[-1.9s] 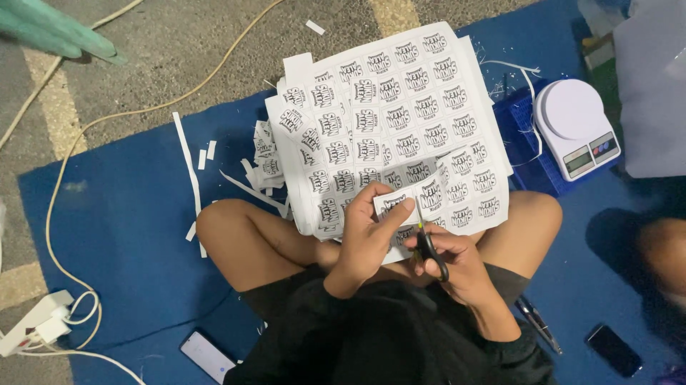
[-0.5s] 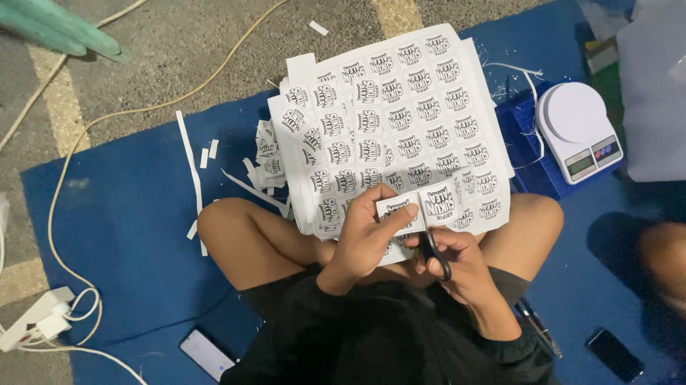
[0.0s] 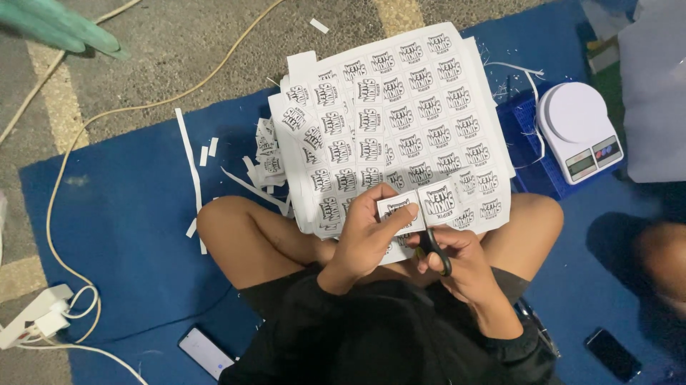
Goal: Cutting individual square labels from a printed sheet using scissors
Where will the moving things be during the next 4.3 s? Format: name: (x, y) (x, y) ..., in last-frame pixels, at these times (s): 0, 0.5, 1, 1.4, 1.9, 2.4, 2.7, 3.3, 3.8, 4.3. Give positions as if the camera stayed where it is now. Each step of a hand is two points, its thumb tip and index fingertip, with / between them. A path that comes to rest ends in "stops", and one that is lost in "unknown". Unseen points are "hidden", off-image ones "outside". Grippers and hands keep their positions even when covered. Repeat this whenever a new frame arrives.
black and green scissors: (430, 240) (418, 249) (515, 217) (520, 225) (448, 222) (429, 242) (431, 239) stops
strip of printed labels: (431, 203) (418, 184) (453, 175) (468, 177) (422, 179) (414, 177) (417, 183) (419, 188) (420, 193) (429, 199)
cut square label: hidden hidden (397, 182) hidden hidden hidden hidden hidden (413, 172) (413, 172)
left hand: (413, 208)/(401, 213) (404, 182)/(387, 188) (410, 179)/(398, 169) (412, 169)/(415, 143) (408, 192)/(402, 186) (411, 188)/(400, 177) (418, 196)/(405, 180) (417, 200)/(405, 184) (423, 206)/(414, 190) (424, 210)/(417, 199)
right hand: (428, 257)/(415, 240) (419, 281)/(412, 258) (539, 241)/(489, 173) (541, 256)/(496, 182) (450, 252)/(436, 194) (431, 263)/(409, 242) (434, 266)/(410, 244) (432, 271)/(410, 247) (431, 270)/(414, 248) (432, 267)/(418, 245)

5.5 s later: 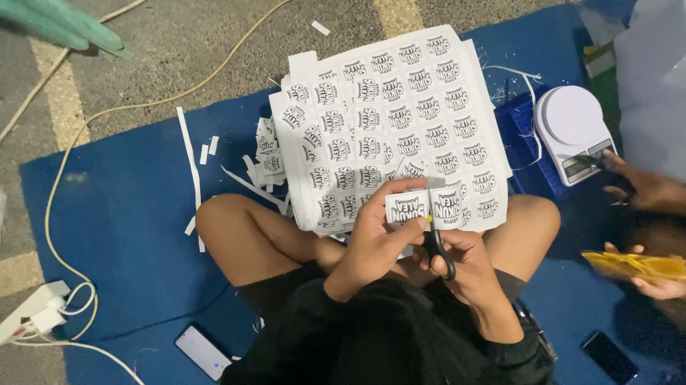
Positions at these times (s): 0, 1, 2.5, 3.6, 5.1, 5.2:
black and green scissors: (434, 235) (447, 253) (521, 233) (439, 239) (436, 248) (436, 247)
strip of printed labels: (431, 203) (416, 202) (479, 177) (418, 169) (426, 193) (426, 193)
left hand: (427, 222)/(427, 178) (400, 213)/(396, 198) (413, 179)/(398, 147) (397, 189)/(389, 175) (421, 206)/(403, 189) (421, 207)/(404, 190)
right hand: (426, 260)/(415, 238) (436, 275)/(440, 241) (536, 237)/(516, 186) (432, 259)/(423, 239) (437, 276)/(418, 252) (438, 277)/(419, 253)

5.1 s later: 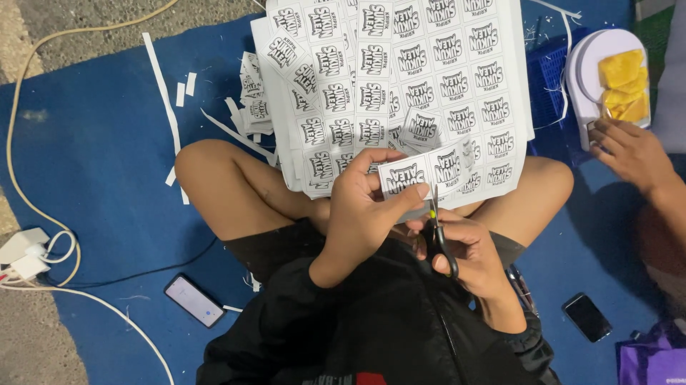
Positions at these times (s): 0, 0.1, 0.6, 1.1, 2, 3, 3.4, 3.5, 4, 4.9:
strip of printed labels: (431, 171) (431, 171) (434, 173) (437, 175) (434, 179) (457, 188) (457, 190) (458, 190) (458, 195) (461, 197)
left hand: (424, 188)/(404, 162) (424, 189)/(405, 164) (428, 192)/(411, 168) (428, 185)/(421, 179) (425, 196)/(420, 188) (425, 187)/(414, 188) (425, 188)/(414, 190) (424, 188)/(413, 190) (430, 195)/(419, 194) (429, 204)/(418, 201)
right hand: (434, 263)/(414, 232) (434, 264)/(415, 234) (434, 265)/(419, 235) (431, 263)/(421, 237) (433, 257)/(420, 224) (439, 260)/(425, 233) stops

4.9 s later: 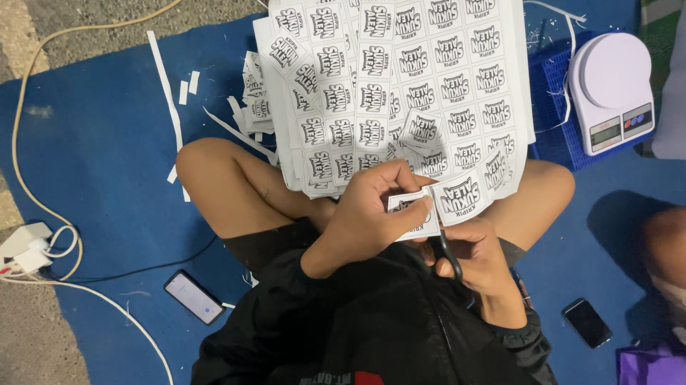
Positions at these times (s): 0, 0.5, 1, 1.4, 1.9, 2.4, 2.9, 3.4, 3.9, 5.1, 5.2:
black and green scissors: (442, 240) (443, 241) (429, 240) (533, 229) (531, 225) (469, 230) (458, 235) stops
strip of printed labels: (457, 199) (456, 204) (474, 184) (488, 171) (487, 163) (437, 143) (452, 171) (456, 174) (455, 174) (457, 189) (457, 190)
cut square label: hidden hidden (409, 203) (423, 187) hidden hidden hidden hidden hidden hidden hidden
left hand: (425, 205)/(414, 202) (428, 211)/(413, 206) (419, 193)/(407, 184) (445, 179)/(425, 176) (428, 126)/(419, 96) (433, 175)/(429, 166) (435, 188)/(430, 172) (440, 191)/(435, 172) (437, 195)/(431, 174) (439, 196)/(431, 195) (439, 195)/(432, 194)
right hand: (437, 272)/(424, 239) (438, 269)/(425, 235) (416, 269)/(413, 244) (533, 266)/(509, 173) (528, 268)/(508, 167) (467, 275)/(440, 221) (453, 280)/(429, 231) (449, 280)/(429, 235) (447, 279)/(433, 241) stops

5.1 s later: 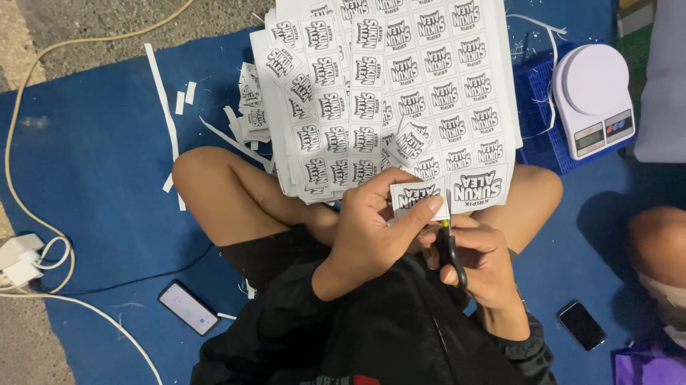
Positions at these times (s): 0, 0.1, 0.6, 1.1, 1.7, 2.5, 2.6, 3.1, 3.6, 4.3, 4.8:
black and green scissors: (448, 237) (448, 238) (448, 242) (450, 243) (445, 223) (648, 235) (599, 228) hidden hidden hidden hidden
strip of printed labels: (450, 194) (451, 194) (448, 197) (449, 205) (460, 182) (448, 134) stops
cut square label: hidden hidden hidden hidden (416, 193) (397, 141) stops
left hand: (432, 198)/(425, 198) (432, 197)/(426, 196) (433, 197)/(430, 203) (436, 206)/(429, 217) (430, 193)/(427, 202) (302, 202)/(286, 182) (292, 276)/(284, 248) (288, 301)/(288, 265) (290, 323)/(291, 291) (336, 268)/(345, 240) (463, 240)/(398, 164)
right hand: (439, 279)/(425, 242) (439, 280)/(426, 242) (437, 278)/(428, 243) (442, 279)/(432, 244) (438, 252)/(425, 228) (661, 226)/(645, 216) (594, 220)/(582, 218) (562, 213)/(553, 229) (518, 193)/(488, 180) (548, 206)/(538, 205) (562, 208)/(555, 211)

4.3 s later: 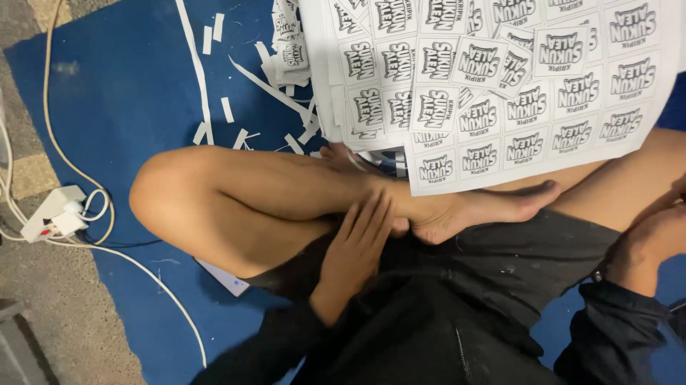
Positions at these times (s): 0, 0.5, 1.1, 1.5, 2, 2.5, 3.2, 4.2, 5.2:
black and green scissors: hidden hidden outside outside outside outside (539, 55) (635, 66) (519, 130)
long strip of printed labels: (442, 21) (442, 21) (442, 21) (442, 21) (442, 21) outside (479, 35) outside outside
left hand: (379, 239)/(392, 204) (569, 208)/(468, 105) (426, 193)/(434, 180) (429, 237)/(438, 206) (446, 149)/(448, 82) (408, 122)/(426, 99) (417, 62)/(421, 44) (503, 45)/(504, 3) (504, 45)/outside
right hand: (675, 172)/(657, 170) (685, 178)/(671, 182) outside outside outside outside/(681, 106) (518, 80)/(542, 82) (642, 75)/(592, 58) (517, 166)/(489, 123)

